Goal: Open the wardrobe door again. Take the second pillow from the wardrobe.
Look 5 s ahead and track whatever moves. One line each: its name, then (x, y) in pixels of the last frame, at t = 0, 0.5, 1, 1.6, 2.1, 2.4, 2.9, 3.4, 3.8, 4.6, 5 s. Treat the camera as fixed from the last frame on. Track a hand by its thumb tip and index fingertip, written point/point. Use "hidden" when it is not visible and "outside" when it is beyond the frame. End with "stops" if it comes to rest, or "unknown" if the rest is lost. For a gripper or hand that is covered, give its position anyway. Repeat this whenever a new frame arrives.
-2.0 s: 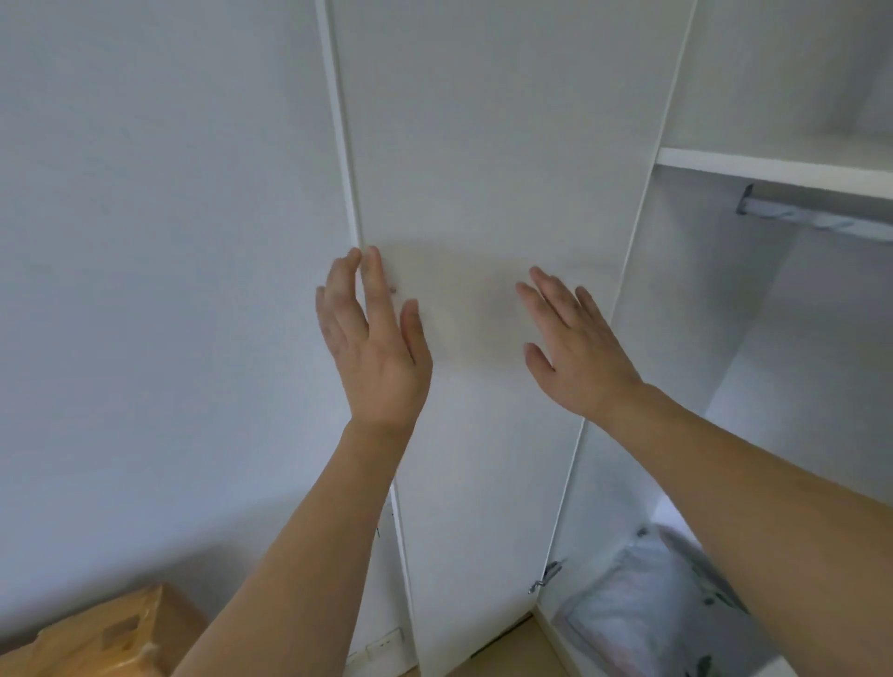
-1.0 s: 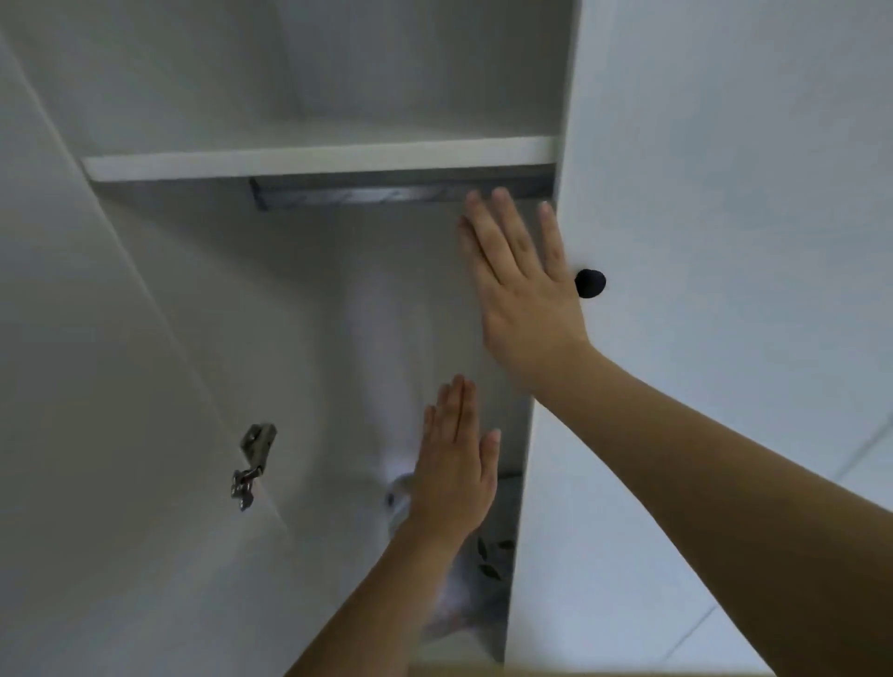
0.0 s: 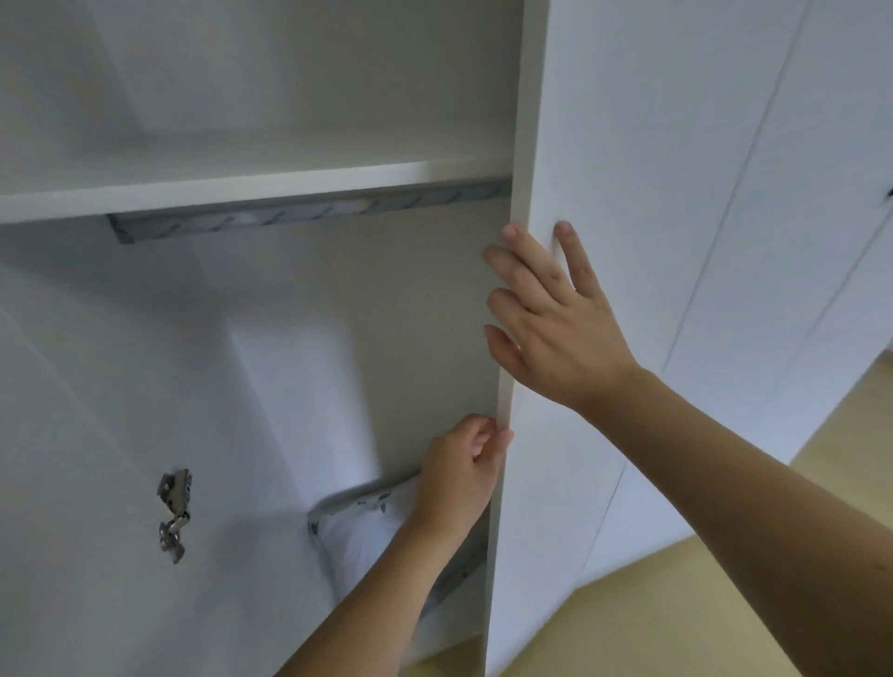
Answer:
white wardrobe door, right-hinged: (614, 279) (730, 351) (861, 391) outside outside (666, 584) stops
white floral pillow: (377, 537) (377, 537) (377, 537) (377, 537) (377, 537) (377, 537) (377, 537) (377, 537) (377, 537) (429, 534) (432, 535)
left hand: (507, 428)/(503, 435) (661, 520)/(634, 525) outside/(785, 423) outside (821, 478)/(790, 390) (586, 454)/(565, 402) (436, 507)/(413, 468) (440, 566)/(421, 534) (435, 592)/(416, 552) (430, 572)/(410, 556) (418, 572)/(409, 553)
right hand: (503, 311)/(511, 308) (694, 389)/(683, 376) outside outside outside (688, 445)/(686, 377) (520, 501)/(501, 448) (483, 534)/(461, 508) (474, 552)/(457, 525) (449, 553)/(444, 524) (451, 547)/(445, 530)

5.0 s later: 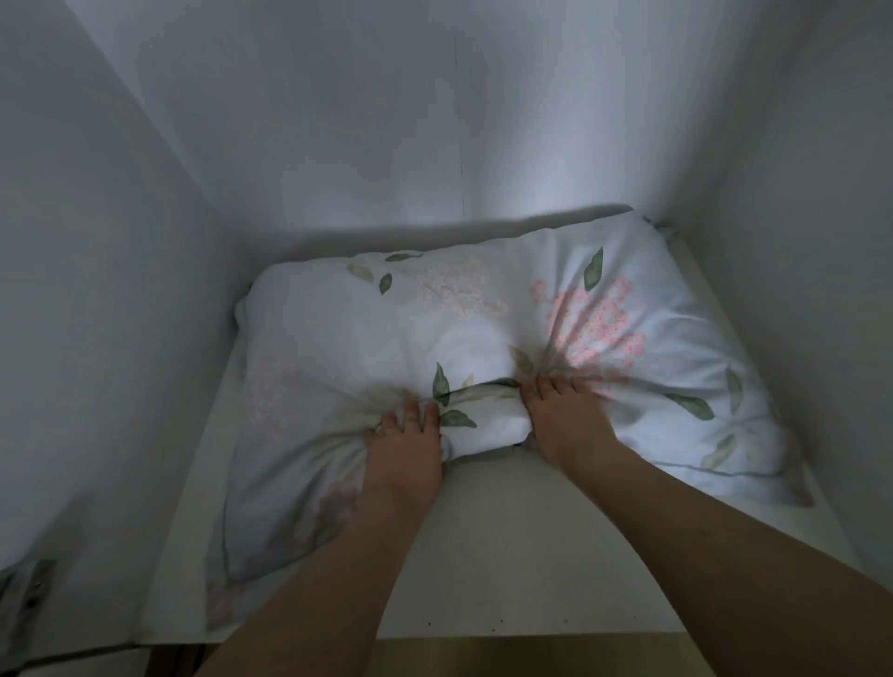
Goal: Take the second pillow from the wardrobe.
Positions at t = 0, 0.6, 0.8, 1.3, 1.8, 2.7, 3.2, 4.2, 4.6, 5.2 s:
left hand: (434, 445)/(426, 397) (414, 473)/(382, 474) unknown
right hand: (532, 414)/(526, 371) (700, 475)/(680, 469) unknown

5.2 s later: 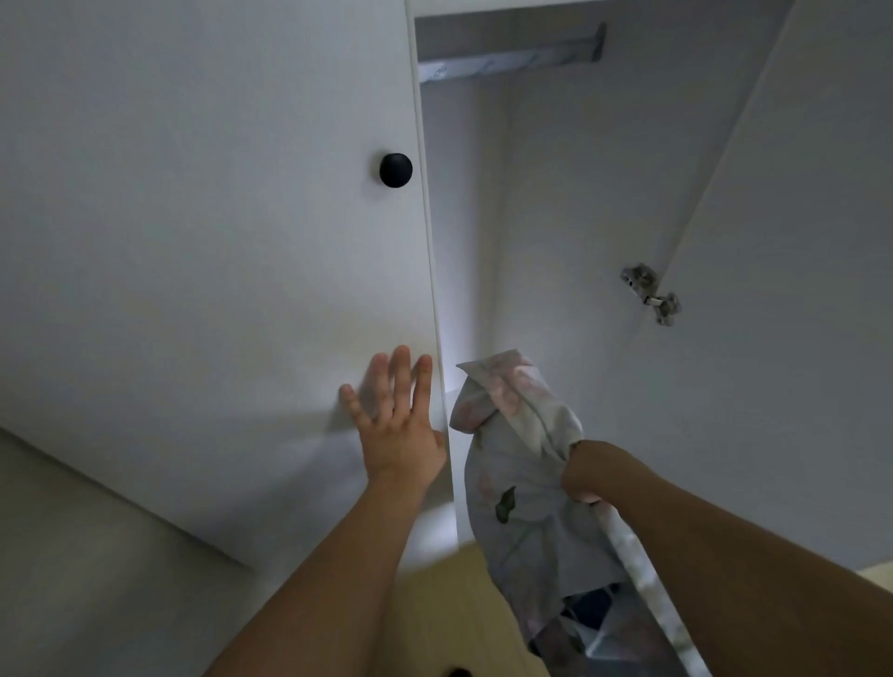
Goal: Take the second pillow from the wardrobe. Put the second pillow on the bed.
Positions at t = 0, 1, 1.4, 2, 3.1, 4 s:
white wardrobe door, left-hinged: (230, 251) (652, 590) (652, 590) (652, 590) (652, 590) hidden
white wardrobe door, right-hinged: (774, 335) (774, 335) outside (787, 274) (547, 227) (625, 307)
white floral pillow: (551, 530) outside outside outside (585, 565) (848, 563)
left hand: (435, 432)/(415, 358) outside outside (736, 564)/(726, 539) (498, 398)/(501, 356) (833, 484)/(829, 483)
right hand: (581, 485)/(581, 467) outside outside outside (641, 554)/(643, 529) outside

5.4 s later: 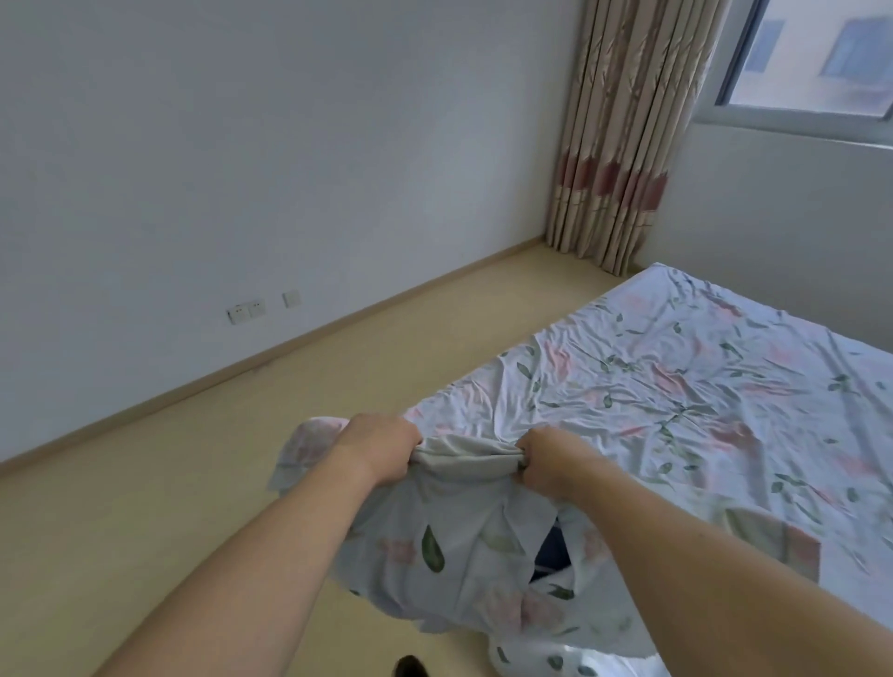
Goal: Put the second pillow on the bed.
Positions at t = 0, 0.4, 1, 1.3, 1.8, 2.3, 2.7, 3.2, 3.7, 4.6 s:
white floral pillow: (495, 537) (385, 383) (275, 301) (270, 280) (317, 240) (380, 213) (429, 191) (491, 176) (529, 170) (625, 161)
left hand: (398, 448)/(408, 452) (323, 336)/(331, 342) (232, 270)/(237, 277) (233, 252)/(237, 259) (292, 220)/(296, 224) (367, 195)/(369, 200) (420, 176)/(422, 182) (482, 162)/(484, 166) (523, 157)/(525, 161) (621, 150)/(623, 153)
right hand: (527, 468)/(530, 477) (418, 349)/(418, 354) (301, 276)/(302, 281) (293, 259)/(294, 262) (338, 228)/(338, 231) (400, 205)/(397, 203) (447, 186)/(445, 188) (507, 172)/(505, 172) (545, 164)/(543, 166) (639, 161)/(637, 162)

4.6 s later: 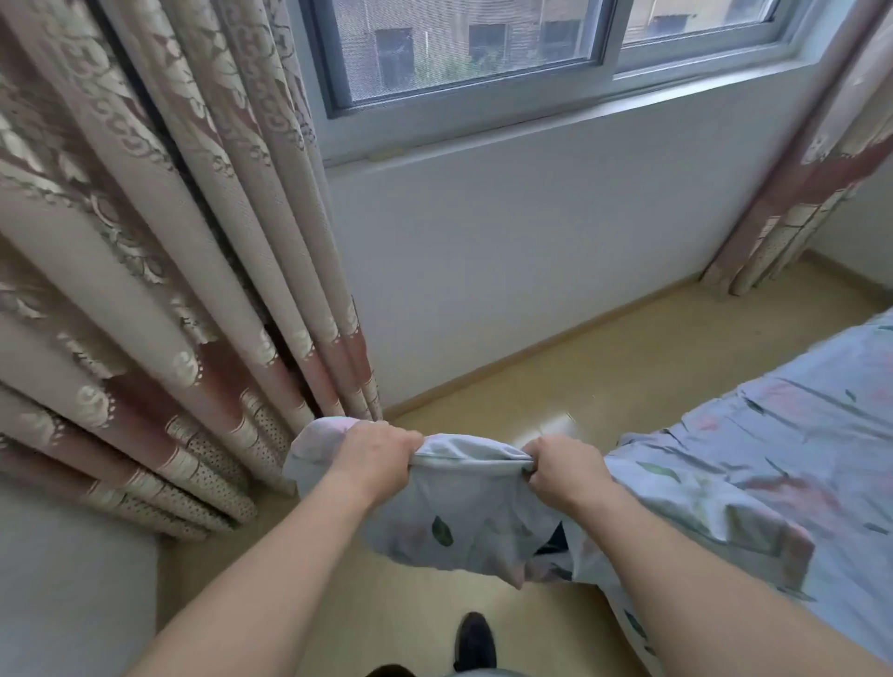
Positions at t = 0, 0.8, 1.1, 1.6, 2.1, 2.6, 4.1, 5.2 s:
white floral pillow: (502, 510) (551, 313) (612, 289) (730, 248) (772, 215) (850, 209) outside outside
left hand: (395, 456)/(407, 456) (510, 257)/(512, 265) (582, 229)/(584, 235) (708, 194)/(708, 201) (774, 163)/(774, 168) (860, 148)/(865, 162) outside outside
right hand: (540, 470)/(536, 478) (598, 291)/(587, 295) (666, 271)/(659, 267) (787, 236)/(778, 230) (833, 205)/(832, 196) outside outside outside

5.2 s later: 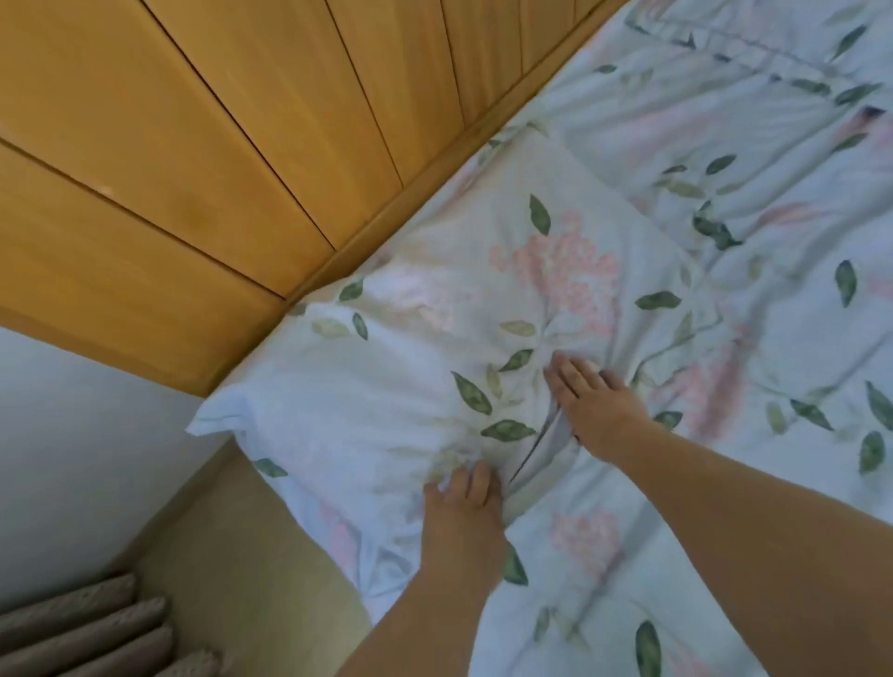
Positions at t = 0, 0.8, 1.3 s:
white floral pillow: (467, 349) (464, 355) (451, 329)
left hand: (488, 529)/(488, 463) (512, 580)/(514, 515) (463, 548)/(454, 494)
right hand: (579, 409)/(550, 359) (587, 466)/(570, 412) (591, 542)/(578, 451)

